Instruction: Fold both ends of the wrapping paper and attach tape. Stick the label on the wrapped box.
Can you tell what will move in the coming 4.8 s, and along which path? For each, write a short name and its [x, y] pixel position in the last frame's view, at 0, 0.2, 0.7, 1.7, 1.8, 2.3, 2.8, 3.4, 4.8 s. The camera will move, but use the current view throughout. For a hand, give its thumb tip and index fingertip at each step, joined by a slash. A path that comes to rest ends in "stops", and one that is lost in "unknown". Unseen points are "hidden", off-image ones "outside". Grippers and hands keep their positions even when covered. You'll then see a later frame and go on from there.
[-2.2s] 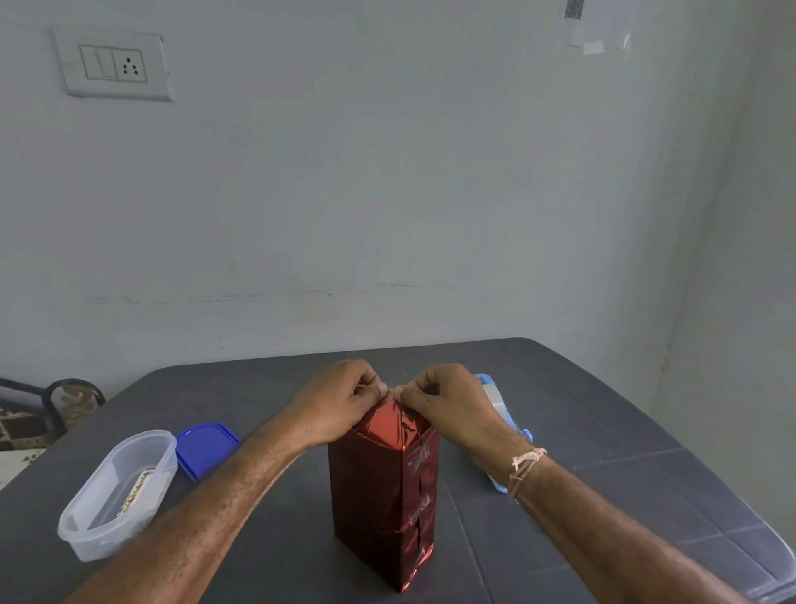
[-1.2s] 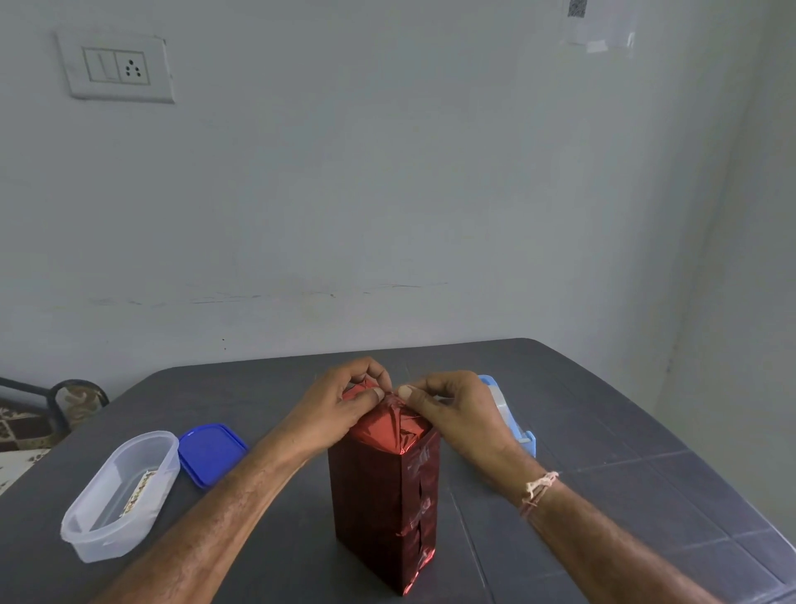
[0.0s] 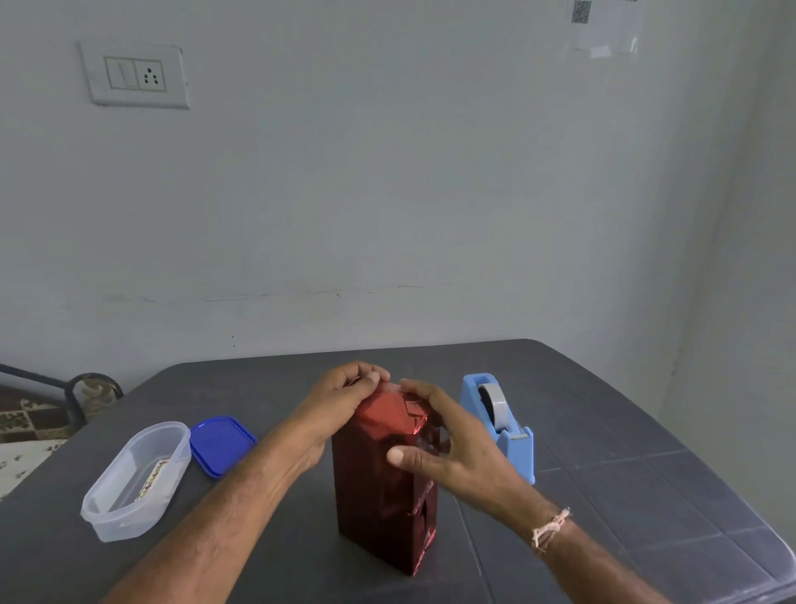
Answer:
red foil-wrapped gift box: [386, 478] [394, 470] [399, 458] [394, 458] [394, 460] [396, 465] [396, 465] [399, 458] [400, 491]
left hand: [380, 370]/[392, 376] [387, 389]/[388, 367] [387, 467]/[365, 410] [362, 379]/[362, 362] [369, 380]/[374, 365] [389, 378]/[382, 380] [369, 371]/[378, 383] [365, 354]/[396, 386] [398, 534]/[360, 447]
right hand: [389, 450]/[403, 385] [424, 416]/[429, 367] [433, 434]/[428, 404] [437, 385]/[416, 375] [423, 379]/[416, 365] [403, 384]/[407, 403] [410, 374]/[412, 397] [416, 417]/[427, 363] [409, 528]/[427, 443]

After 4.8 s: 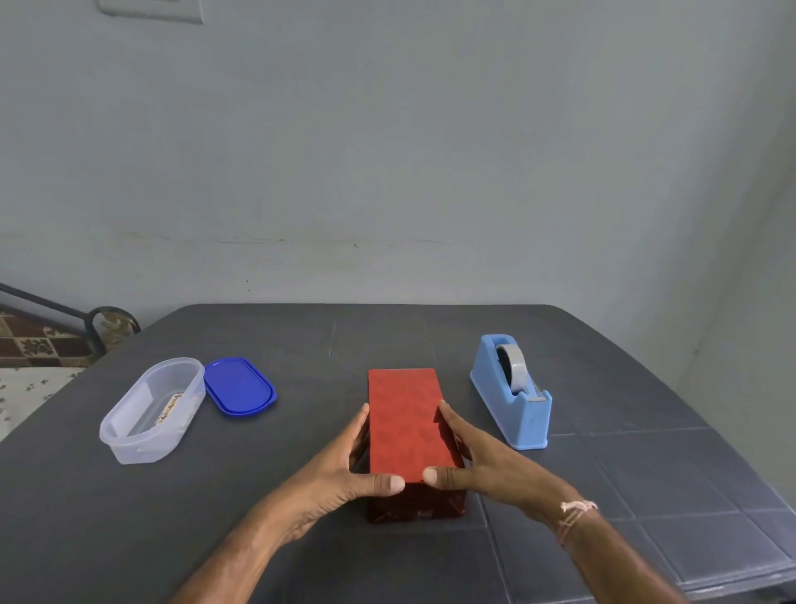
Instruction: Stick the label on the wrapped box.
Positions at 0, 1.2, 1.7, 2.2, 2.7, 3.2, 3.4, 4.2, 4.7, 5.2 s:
red foil-wrapped gift box: [412, 442] [417, 422] stops
clear plastic container: [153, 410] [151, 413] [178, 432] [184, 434] [188, 436] [193, 437] [192, 437] [183, 436] stops
blue oval lid: [239, 386] [236, 379] [268, 380] stops
white label with colourful border: [168, 408] [168, 408] [186, 432] [197, 441] [196, 440] [186, 434] [181, 419] [317, 493] [347, 539] [346, 536]
left hand: [408, 483]/[373, 396] [168, 417]/[140, 395] [149, 418]/[145, 408] [150, 422]/[148, 407] [152, 420]/[152, 408] [155, 420]/[152, 409] [154, 420]/[152, 411] [284, 474]/[293, 467] [306, 516]/[318, 513] [304, 525]/[312, 520]
right hand: [419, 478]/[441, 398] [231, 419]/[232, 393] [174, 416]/[175, 406] [171, 443]/[179, 420] [186, 426]/[188, 414] [185, 403]/[188, 397] [190, 393]/[190, 394] [310, 477]/[305, 479] [330, 511]/[327, 513] [318, 515]/[322, 524]

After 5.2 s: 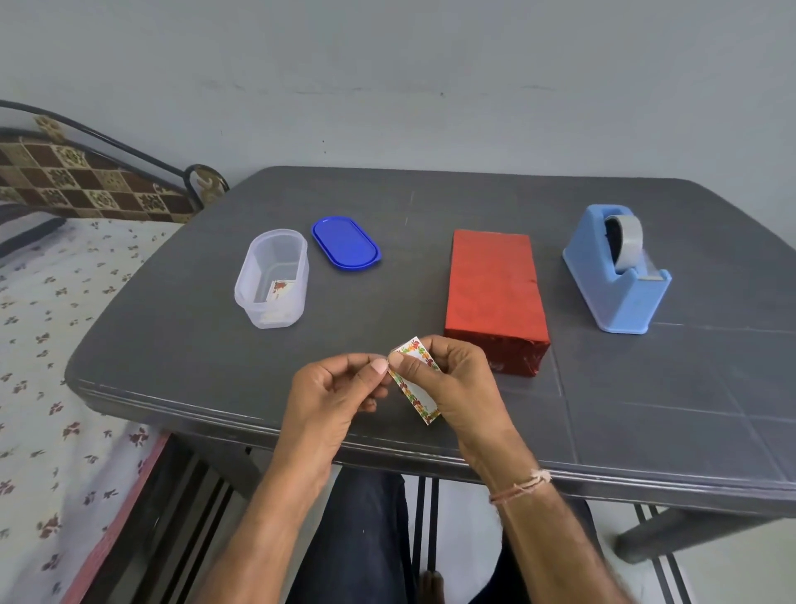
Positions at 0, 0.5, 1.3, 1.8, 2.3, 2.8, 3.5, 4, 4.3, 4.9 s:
white label with colourful border: [419, 380] [417, 392] [426, 386] [418, 393] [412, 394] [418, 391] [415, 394] [396, 408] [381, 404] [391, 368]
left hand: [380, 366]/[387, 363] [386, 377]/[393, 387] [364, 378]/[382, 373] [380, 380]/[388, 381] [380, 383]/[390, 388] [363, 382]/[384, 380] [372, 382]/[384, 386] [371, 364]/[377, 368] [368, 362]/[373, 367] [374, 336]/[375, 340]
right hand: [393, 358]/[397, 367] [400, 363]/[394, 373] [412, 351]/[406, 366] [402, 360]/[397, 370] [396, 363]/[392, 374] [404, 356]/[399, 370] [401, 361]/[396, 371] [380, 369]/[374, 352] [371, 357]/[368, 353] [378, 325]/[372, 321]

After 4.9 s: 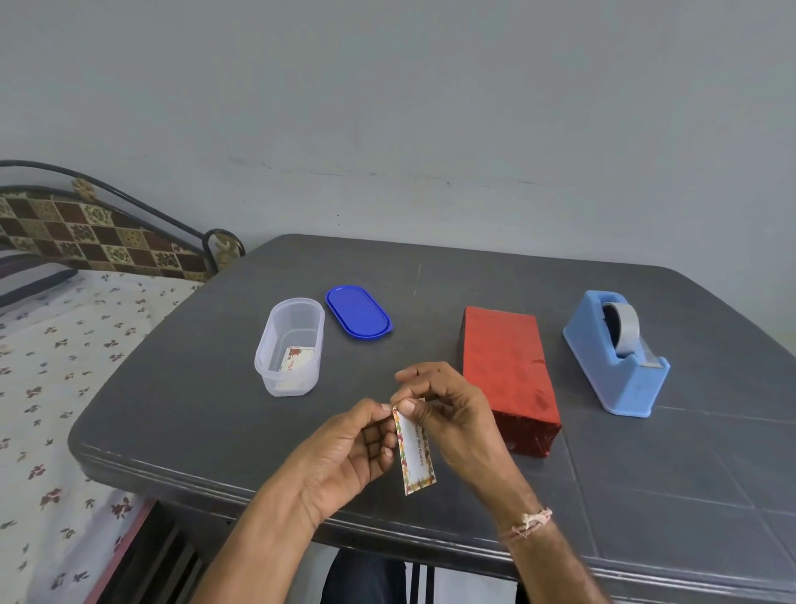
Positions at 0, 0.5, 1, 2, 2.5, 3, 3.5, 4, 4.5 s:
white label with colourful border: [414, 447] [389, 436] [482, 358] [464, 397] [490, 362] [505, 352] [497, 361] [514, 356] [500, 368]
pale yellow backing paper: hidden [385, 410] [387, 389] [421, 345] [436, 324] stops
left hand: [396, 412]/[398, 417] [383, 404]/[391, 409] [354, 378]/[363, 382] [475, 352]/[475, 354] [452, 341]/[449, 335] [462, 348]/[465, 342] [460, 364]/[467, 349] [458, 366]/[467, 356] [458, 382]/[466, 369]
right hand: [400, 401]/[396, 397] [405, 398]/[406, 394] [516, 338]/[513, 340] [477, 352]/[479, 330] [497, 377]/[490, 379] [515, 354]/[520, 358] [512, 359]/[524, 369] [529, 356]/[542, 373] [516, 367]/[526, 376]

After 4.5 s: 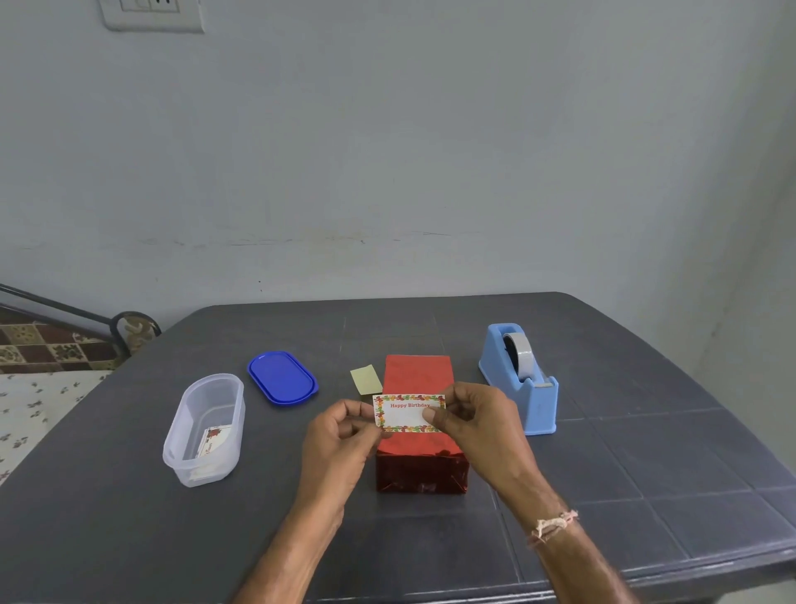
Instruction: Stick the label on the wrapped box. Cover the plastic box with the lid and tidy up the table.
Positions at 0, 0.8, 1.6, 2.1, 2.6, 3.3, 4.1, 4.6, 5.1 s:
red foil-wrapped gift box: [420, 423] [420, 423] [420, 423] [420, 423] [420, 423] [434, 431] [442, 424] stops
clear plastic container: [205, 428] [205, 428] [205, 428] [205, 428] [205, 428] [205, 428] [205, 428] [211, 428] [219, 420]
blue oval lid: [282, 379] [282, 379] [282, 379] [282, 379] [282, 379] [282, 379] [282, 379] [275, 377] [232, 369]
white label with colourful border: [409, 413] [423, 374] [420, 367] [418, 369] [418, 374] [421, 381] stops
left hand: [373, 435]/[379, 420] [395, 378]/[399, 385] [399, 367]/[384, 358] [397, 370]/[388, 359] [398, 376]/[399, 369] [398, 385]/[397, 375] [273, 363]/[261, 353] [182, 411]/[176, 440] [200, 394]/[206, 412]
right hand: [423, 410]/[433, 417] [442, 374]/[451, 375] [440, 360]/[468, 351] [441, 363]/[465, 350] [443, 370]/[455, 357] [440, 377]/[442, 366] [317, 364]/[337, 338] [255, 389]/[294, 370] [226, 377]/[240, 386]

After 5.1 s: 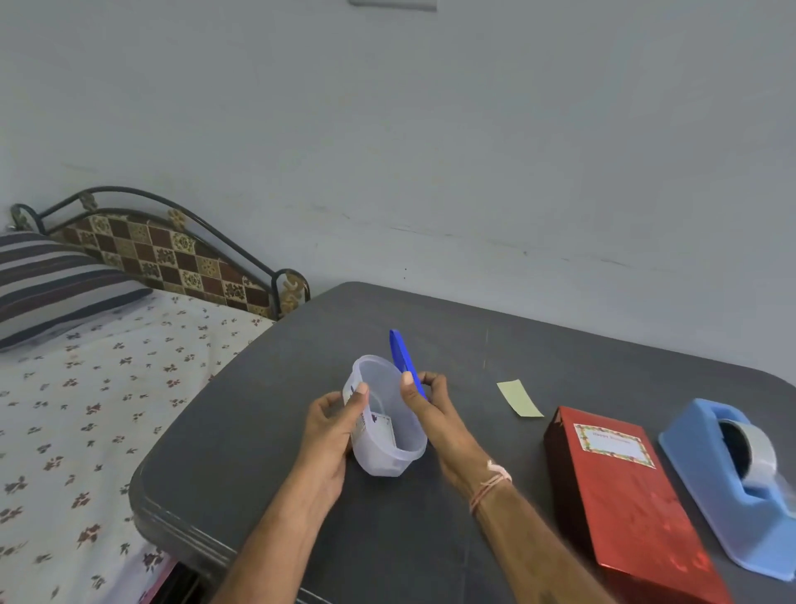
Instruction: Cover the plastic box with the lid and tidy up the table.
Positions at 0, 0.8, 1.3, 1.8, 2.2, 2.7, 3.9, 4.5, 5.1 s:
red foil-wrapped gift box: [626, 504] [626, 504] [626, 504] [626, 504] [626, 504] [626, 504] [626, 504] [617, 472] [421, 334]
clear plastic container: [384, 416] [381, 411] [398, 432] [409, 441] [436, 454] [413, 437] [334, 418] stops
blue oval lid: [408, 367] [411, 412] [431, 432] [433, 442] [444, 450] [416, 428] [339, 394] stops
white label with colourful border: [613, 445] [613, 445] [613, 445] [613, 445] [613, 445] [613, 445] [613, 445] [631, 408] [433, 298]
left hand: [373, 384]/[367, 400] [381, 382]/[380, 370] [402, 401]/[410, 393] [438, 408]/[429, 415] [419, 399]/[435, 438] [391, 383]/[397, 433] [408, 384]/[387, 366] [629, 483]/[614, 454] [418, 330]/[412, 330]
right hand: [403, 375]/[405, 384] [406, 407]/[413, 380] [415, 402]/[438, 389] [447, 386]/[442, 410] [477, 352]/[461, 404] [444, 409]/[422, 415] [436, 406]/[465, 378] [659, 482]/[650, 486] [429, 343]/[433, 334]

